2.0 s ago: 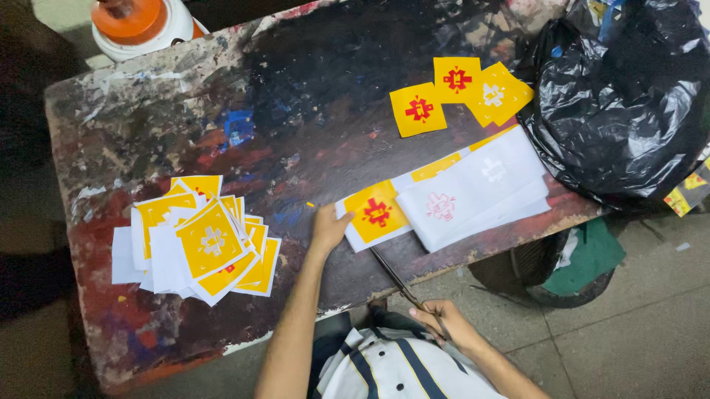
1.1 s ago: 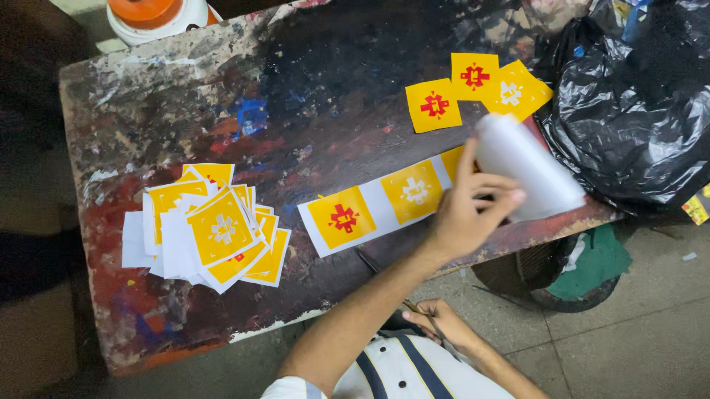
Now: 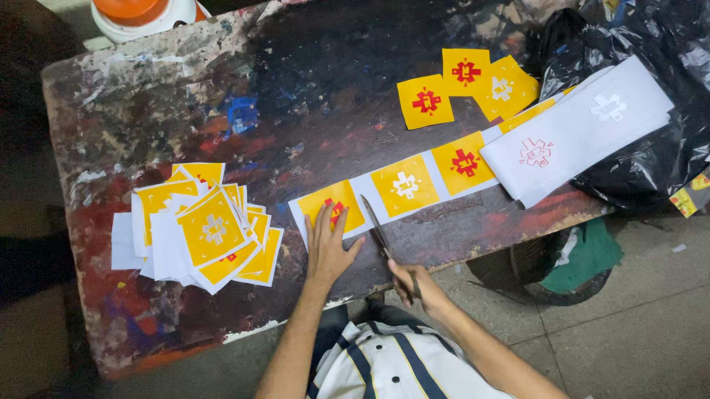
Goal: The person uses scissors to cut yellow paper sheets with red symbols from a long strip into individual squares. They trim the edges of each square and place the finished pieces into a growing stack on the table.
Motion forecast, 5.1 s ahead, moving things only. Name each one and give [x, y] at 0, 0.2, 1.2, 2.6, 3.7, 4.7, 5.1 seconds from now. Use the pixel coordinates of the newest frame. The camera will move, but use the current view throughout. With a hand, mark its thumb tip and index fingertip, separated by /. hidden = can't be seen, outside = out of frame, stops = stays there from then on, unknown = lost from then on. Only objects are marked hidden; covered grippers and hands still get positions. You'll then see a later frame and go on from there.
large metal scissors: [388, 253] [384, 247] [376, 229] [411, 271] [408, 281] [397, 279] [388, 261]
long folded white strip with yellow printed squares: [480, 161] [478, 161] [503, 151] [503, 151] [423, 177] [415, 179] [414, 176]
white-edged yellow square with red symbol: hidden hidden [329, 214] [239, 223] [292, 200] [214, 208] [214, 208]
left hand: [361, 240]/[344, 211] [361, 234]/[351, 212] [354, 233]/[353, 225] [233, 211]/[205, 197] [302, 222]/[265, 214] [340, 236]/[326, 202] [343, 227]/[326, 194]
right hand: [392, 261]/[401, 289] [387, 258]/[396, 283] [376, 241]/[386, 263] [415, 284]/[426, 305] [414, 293]/[425, 317] [408, 285]/[413, 313] [398, 260]/[399, 292]

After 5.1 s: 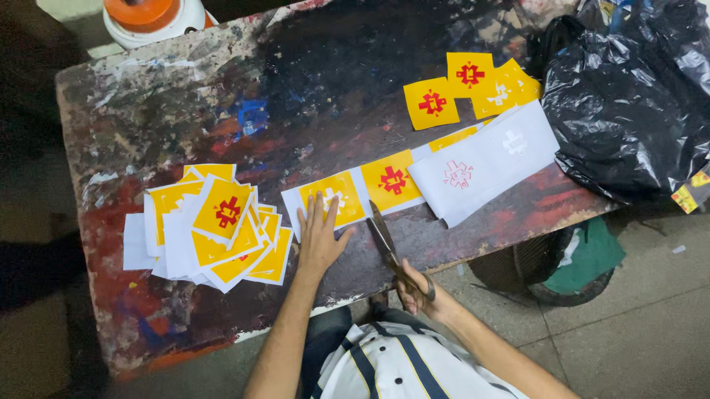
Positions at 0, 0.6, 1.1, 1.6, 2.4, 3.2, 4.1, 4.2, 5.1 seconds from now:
large metal scissors: [397, 264] [400, 279] [384, 243] [383, 246] [376, 228] [409, 264] [442, 245] [458, 240] [435, 272]
long folded white strip with yellow printed squares: [423, 180] [425, 181] [425, 179] [424, 179] [459, 171] [459, 171] [440, 178] [430, 180] [492, 155]
white-edged yellow square with white symbol: hidden hidden hidden hidden [318, 205] [222, 215] stops
left hand: [352, 230]/[336, 198] [350, 224]/[348, 213] [350, 228]/[349, 218] [349, 229]/[348, 218] [323, 218]/[321, 212] [275, 218]/[262, 214] [359, 210]/[351, 208] [349, 217]/[343, 213] [322, 225]/[322, 222]
right hand: [408, 262]/[408, 294] [409, 287]/[415, 315] [386, 253]/[392, 278] [381, 258]/[394, 277] [376, 239]/[386, 259] [415, 276]/[427, 297] [443, 256]/[453, 278] [454, 245]/[462, 270] [449, 283]/[454, 307]

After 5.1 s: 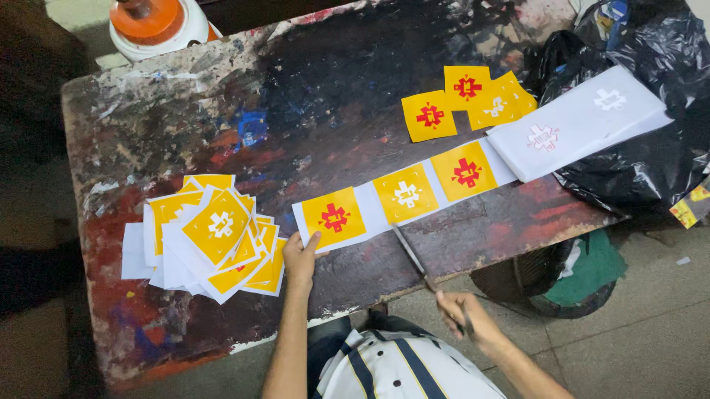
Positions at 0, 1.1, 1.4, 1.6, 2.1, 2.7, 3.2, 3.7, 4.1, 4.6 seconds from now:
large metal scissors: [428, 282] [382, 259] [375, 236] [374, 234] [392, 257] [438, 268] [435, 278] [402, 287] [375, 267] [371, 261]
long folded white strip with yellow printed squares: [483, 166] [477, 166] [479, 161] [505, 152] [505, 152] [514, 154] [497, 158] [412, 185] stops
white-edged yellow square with red symbol: hidden hidden [328, 221] [328, 222] [230, 217] [222, 223] stops
left hand: [317, 233]/[317, 231] [314, 237]/[313, 235] [314, 239]/[313, 236] [313, 239]/[312, 237] [217, 243]/[212, 240] [388, 222]/[352, 201] [373, 220]/[365, 218] [306, 245]/[308, 239] [330, 244]/[331, 241] [331, 243]/[334, 241]
right hand: [441, 292]/[447, 317] [381, 270]/[395, 290] [377, 245]/[385, 269] [371, 244]/[384, 266] [400, 270]/[409, 292] [443, 281]/[449, 305] [441, 291]/[448, 314] [412, 295]/[419, 323] [379, 277]/[387, 302] [375, 271]/[385, 295]

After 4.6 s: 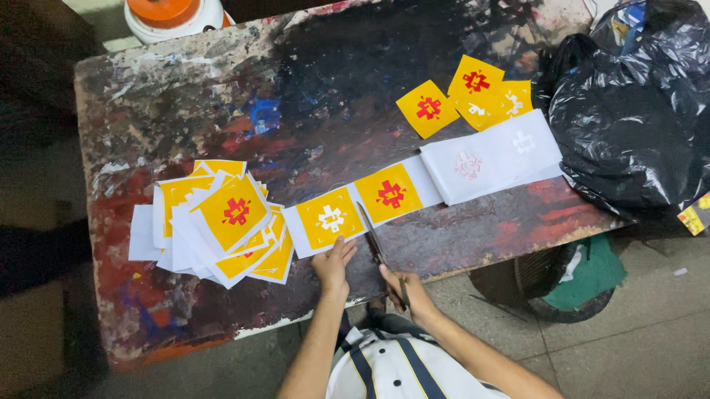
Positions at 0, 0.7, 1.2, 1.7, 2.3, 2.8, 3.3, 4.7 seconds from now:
large metal scissors: [380, 257] [371, 231] [387, 251] [418, 271] [438, 276] [427, 285] [399, 261] [388, 248]
long folded white strip with yellow printed squares: [425, 183] [457, 172] [457, 172] [457, 172] [468, 172] [422, 190] [418, 193] [416, 193]
white-edged yellow square with white symbol: hidden [329, 219] [298, 222] [251, 221] stops
left hand: [340, 239]/[342, 237] [341, 238]/[341, 236] [312, 250]/[310, 243] [297, 251]/[306, 248] [392, 207]/[377, 205] [335, 230]/[332, 226] [333, 235]/[331, 232] [335, 237]/[333, 236]
right hand: [385, 267]/[394, 292] [371, 239]/[382, 264] [392, 262]/[403, 284] [424, 281]/[432, 304] [444, 288]/[452, 312] [436, 295]/[443, 323] [405, 272]/[410, 297] [387, 257]/[398, 278]

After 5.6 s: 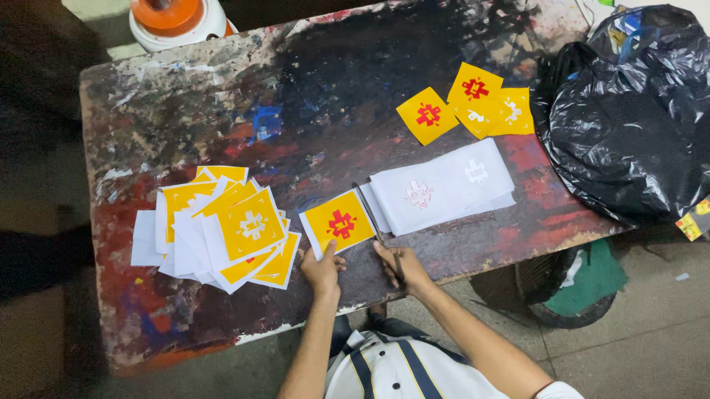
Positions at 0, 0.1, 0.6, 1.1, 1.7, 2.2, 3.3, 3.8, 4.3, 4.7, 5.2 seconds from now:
large metal scissors: [379, 237] [379, 239] [399, 284] [402, 292] [404, 303] [418, 304] [421, 296] [394, 289] [371, 257] [367, 253] [364, 245]
long folded white strip with yellow printed squares: [438, 190] [438, 190] [438, 190] [442, 191] [417, 191] [439, 192] [511, 175] [505, 173] [499, 170] stops
white-edged yellow square with red symbol: [339, 225] [339, 227] [244, 230] stops
left hand: [333, 244]/[331, 242] [332, 243]/[330, 241] [234, 243]/[220, 244] [407, 217]/[377, 197] [481, 174]/[442, 129] [458, 201]/[424, 184] [318, 229]/[308, 223] [330, 228]/[329, 228] [331, 234]/[332, 235] stops
right hand: [376, 246]/[388, 266] [375, 248]/[389, 267] [402, 295]/[418, 313] [406, 305]/[424, 321] [407, 316]/[424, 330] [419, 317]/[437, 333] [427, 309]/[438, 329] [405, 292]/[409, 323] [374, 267]/[377, 294] [368, 264]/[375, 290] [363, 256]/[371, 280]

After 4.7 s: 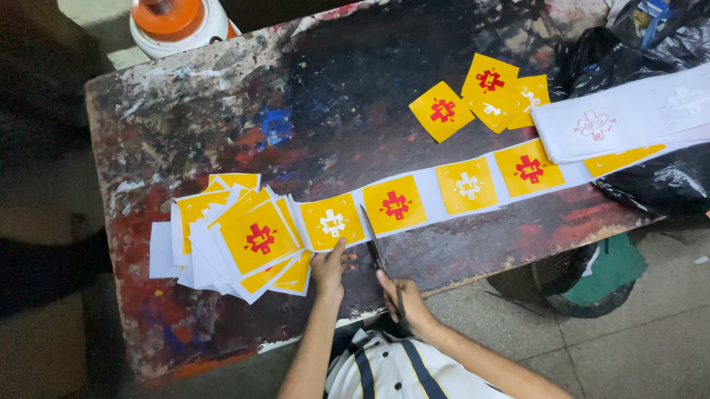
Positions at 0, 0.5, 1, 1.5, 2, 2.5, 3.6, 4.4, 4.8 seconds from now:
large metal scissors: [379, 262] [376, 254] [373, 246] [417, 276] [453, 293] [449, 298] [414, 263] [405, 240] [407, 256]
long folded white strip with yellow printed squares: [511, 172] [509, 171] [532, 163] [532, 163] [548, 166] [540, 173] [526, 172] [555, 159] [555, 159]
white-edged yellow square with white symbol: hidden hidden [329, 226] [248, 232] stops
white-edged yellow square with red symbol: hidden hidden hidden hidden hidden hidden hidden [362, 220] [343, 226]
left hand: [343, 241]/[343, 241] [343, 243]/[342, 240] [343, 243]/[343, 240] [257, 246]/[265, 248] [383, 225]/[346, 213] [363, 223]/[358, 222] [375, 242]/[375, 240] [376, 243]/[376, 241] [352, 249]/[359, 245]
right hand: [381, 273]/[389, 299] [375, 265]/[384, 289] [368, 255]/[379, 276] [426, 288]/[434, 314] [465, 303]/[466, 331] [460, 309]/[462, 336] [414, 274]/[423, 296] [404, 247]/[412, 271] [413, 267]/[424, 291]

